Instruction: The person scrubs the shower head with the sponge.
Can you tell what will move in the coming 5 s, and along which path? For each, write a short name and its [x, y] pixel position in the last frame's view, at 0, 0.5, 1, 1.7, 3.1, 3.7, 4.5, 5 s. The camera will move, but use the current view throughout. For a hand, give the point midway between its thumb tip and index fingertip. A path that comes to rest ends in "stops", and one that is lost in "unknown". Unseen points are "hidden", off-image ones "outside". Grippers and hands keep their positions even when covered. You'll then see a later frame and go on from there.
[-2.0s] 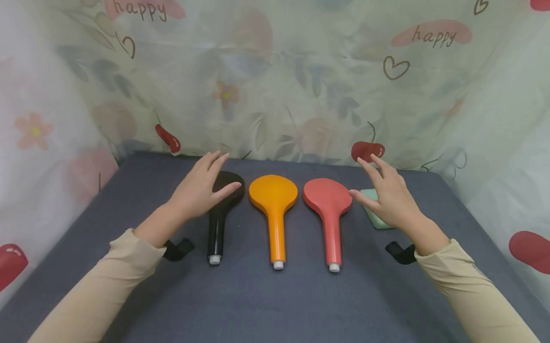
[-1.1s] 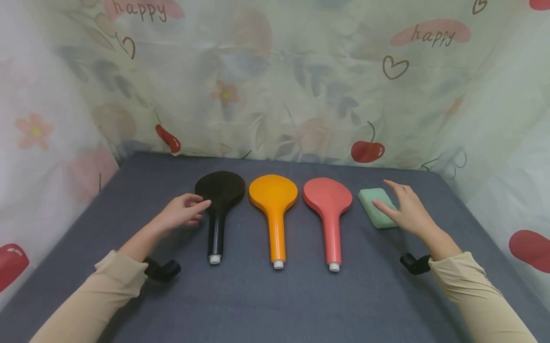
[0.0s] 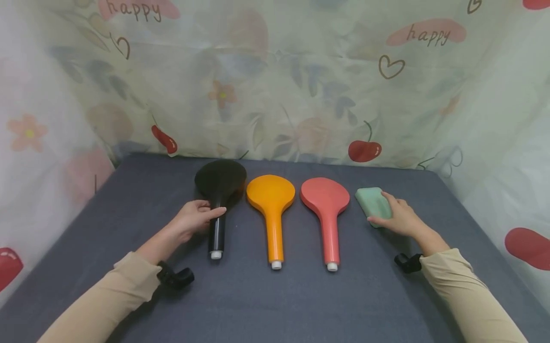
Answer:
black shower head: [220, 196] [239, 188] [264, 188] [278, 187] [285, 193] stops
green sponge: [374, 205] [372, 204] [359, 178] [318, 168] [296, 178] [316, 158] [303, 156] [305, 150]
left hand: [219, 204] [237, 203] [261, 206] [277, 205] [283, 207] [284, 208] stops
right hand: [372, 203] [371, 206] [357, 183] [320, 186] [298, 193] [314, 170] [305, 166] [303, 161]

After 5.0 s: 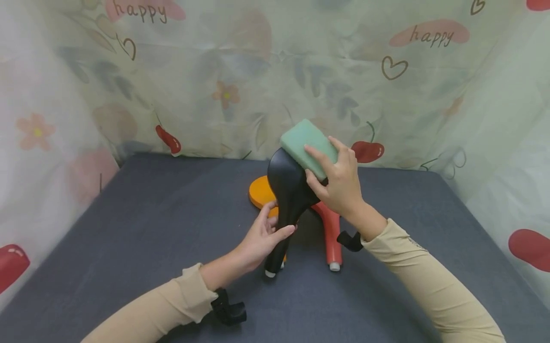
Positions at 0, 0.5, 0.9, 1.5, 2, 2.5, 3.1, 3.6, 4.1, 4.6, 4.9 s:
black shower head: [291, 193] [290, 195] [298, 160] [289, 194] [283, 193] [281, 196] [286, 196] stops
green sponge: [309, 150] [297, 161] [279, 182] [308, 165] [312, 180] [306, 187] [313, 178] [328, 160] [317, 174] [329, 163] [326, 165]
right hand: [306, 161] [296, 174] [283, 193] [307, 178] [312, 193] [309, 199] [313, 193] [326, 174] [319, 186] [329, 173] [328, 175]

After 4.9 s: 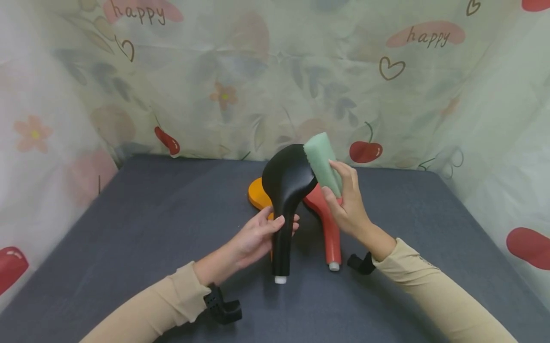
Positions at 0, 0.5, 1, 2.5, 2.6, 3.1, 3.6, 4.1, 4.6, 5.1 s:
black shower head: [286, 193] [288, 192] [292, 190] [288, 193] [288, 193] [287, 195] [285, 198] [282, 203] [278, 209] [278, 215]
green sponge: [324, 165] [333, 154] [336, 144] [312, 154] [315, 155] [306, 159] [300, 163] [291, 169] [284, 174] [283, 184]
left hand: [287, 209] [284, 208] [283, 207] [274, 207] [274, 207] [275, 206] [277, 206] [278, 207] stops
right hand: [326, 175] [335, 161] [339, 150] [318, 163] [319, 162] [308, 170] [299, 174] [290, 182] [285, 189] [286, 199]

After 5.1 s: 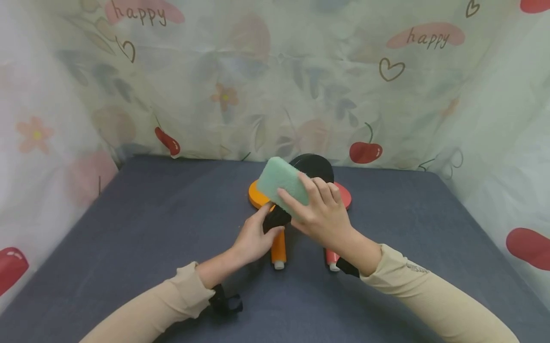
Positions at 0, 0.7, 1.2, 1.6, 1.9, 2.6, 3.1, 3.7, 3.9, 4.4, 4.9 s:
black shower head: [278, 215] [278, 197] [280, 187] [284, 196] [286, 200] [293, 211] [291, 209] [295, 215] [297, 206] stops
green sponge: [284, 185] [307, 188] [327, 181] [319, 181] [316, 180] [306, 184] [298, 187] [291, 186] [303, 169] [290, 180] [306, 163]
left hand: [282, 210] [276, 202] [278, 201] [288, 215] [291, 217] stops
right hand: [287, 200] [308, 202] [325, 196] [321, 198] [318, 197] [307, 201] [300, 202] [294, 200] [305, 184] [293, 193] [304, 179]

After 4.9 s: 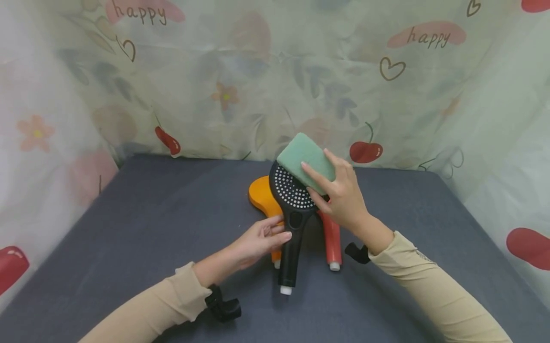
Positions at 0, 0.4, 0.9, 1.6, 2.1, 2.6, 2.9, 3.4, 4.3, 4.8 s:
black shower head: [297, 205] [294, 204] [290, 206] [282, 199] [282, 190] [283, 190] [282, 190] [278, 188] stops
green sponge: [306, 163] [295, 172] [298, 183] [305, 189] [322, 181] [332, 179] [320, 194] [305, 209] [303, 211] [305, 205]
left hand: [290, 221] [290, 220] [287, 218] [281, 214] [280, 210] [281, 210] [282, 209] [278, 206] [270, 192] [272, 191]
right hand: [304, 178] [297, 186] [301, 196] [309, 202] [321, 196] [329, 194] [320, 206] [308, 224] [307, 226] [307, 220]

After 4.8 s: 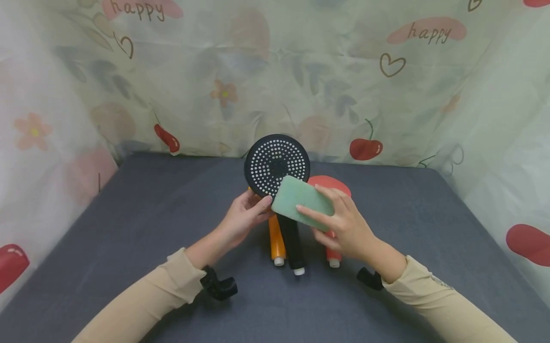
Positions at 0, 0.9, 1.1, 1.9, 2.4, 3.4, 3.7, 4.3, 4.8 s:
black shower head: [276, 187] [278, 184] [278, 188] [275, 187] [274, 187] [265, 186] stops
green sponge: [302, 203] [290, 213] [290, 227] [285, 256] [289, 226] [288, 252] [291, 223] [290, 242] [293, 223]
left hand: [271, 189] [263, 186] [263, 185] [261, 184] [261, 185] [256, 186] [257, 187] [252, 183] [256, 185]
right hand: [304, 218] [294, 229] [295, 242] [294, 262] [294, 241] [296, 260] [296, 237] [296, 253] [296, 237]

